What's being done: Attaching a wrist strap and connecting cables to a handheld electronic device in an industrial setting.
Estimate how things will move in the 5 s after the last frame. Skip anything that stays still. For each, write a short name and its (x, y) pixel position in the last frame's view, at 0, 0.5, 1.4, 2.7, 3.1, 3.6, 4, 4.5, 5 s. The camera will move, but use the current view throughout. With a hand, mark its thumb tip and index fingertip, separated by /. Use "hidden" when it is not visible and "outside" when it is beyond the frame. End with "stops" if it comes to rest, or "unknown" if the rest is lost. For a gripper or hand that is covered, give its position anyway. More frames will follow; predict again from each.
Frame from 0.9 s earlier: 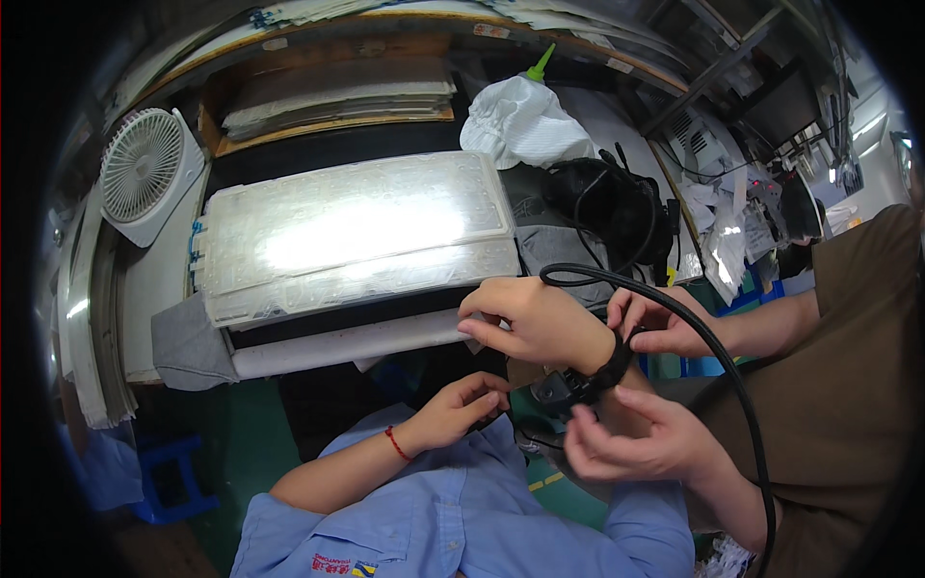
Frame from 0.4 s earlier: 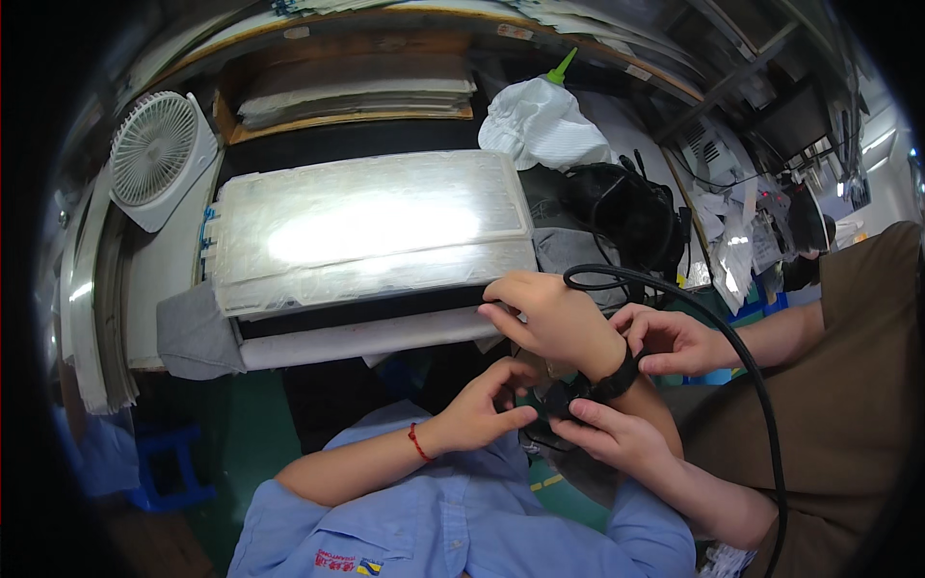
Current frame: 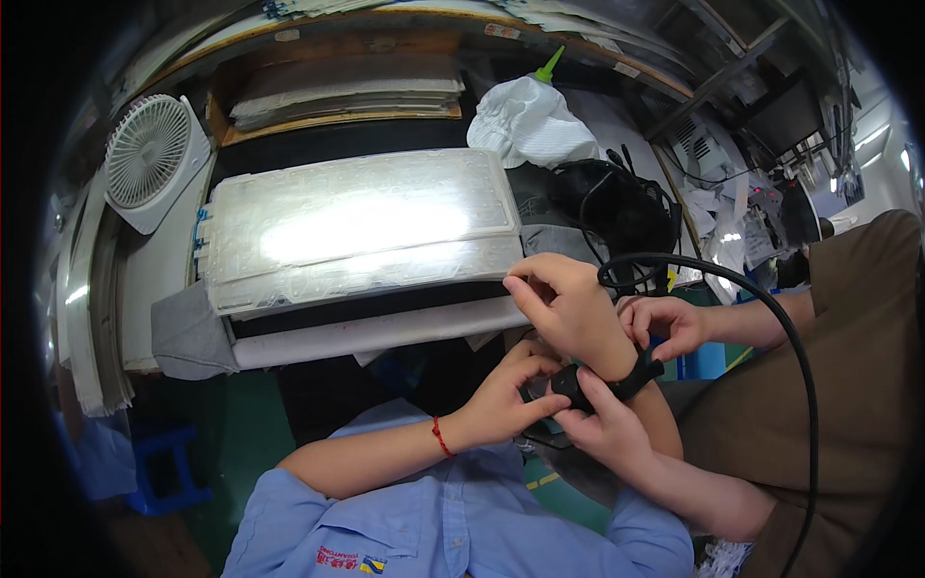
left hand: (561, 402)/(558, 373) (567, 409)/(572, 369) (494, 376)/(503, 368) (509, 406)/(517, 393) (511, 404)/(518, 393) (559, 417)/(555, 367) (567, 376)/(568, 352) (557, 385)/(562, 363) (546, 381)/(555, 363)
right hand: (517, 292)/(519, 288) (521, 294)/(523, 289) (494, 312)/(499, 286) (510, 327)/(515, 303) (504, 315)/(508, 291) (497, 298)/(505, 283) (491, 294)/(498, 289) (491, 336)/(516, 340) (475, 324)/(493, 324)

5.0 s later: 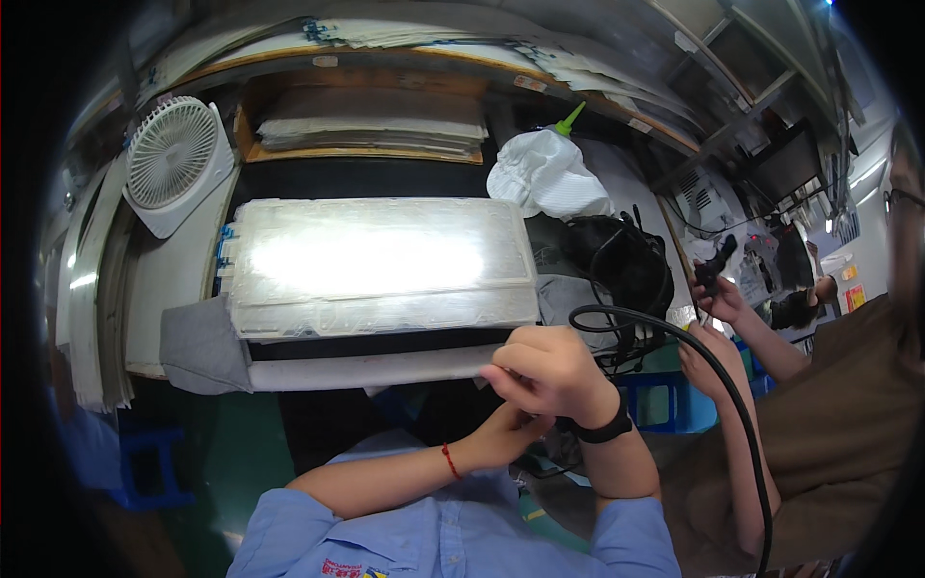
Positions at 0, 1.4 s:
left hand: (548, 421)/(556, 405) (228, 190)/(244, 195)
right hand: (493, 369)/(509, 369) (531, 232)/(532, 208)

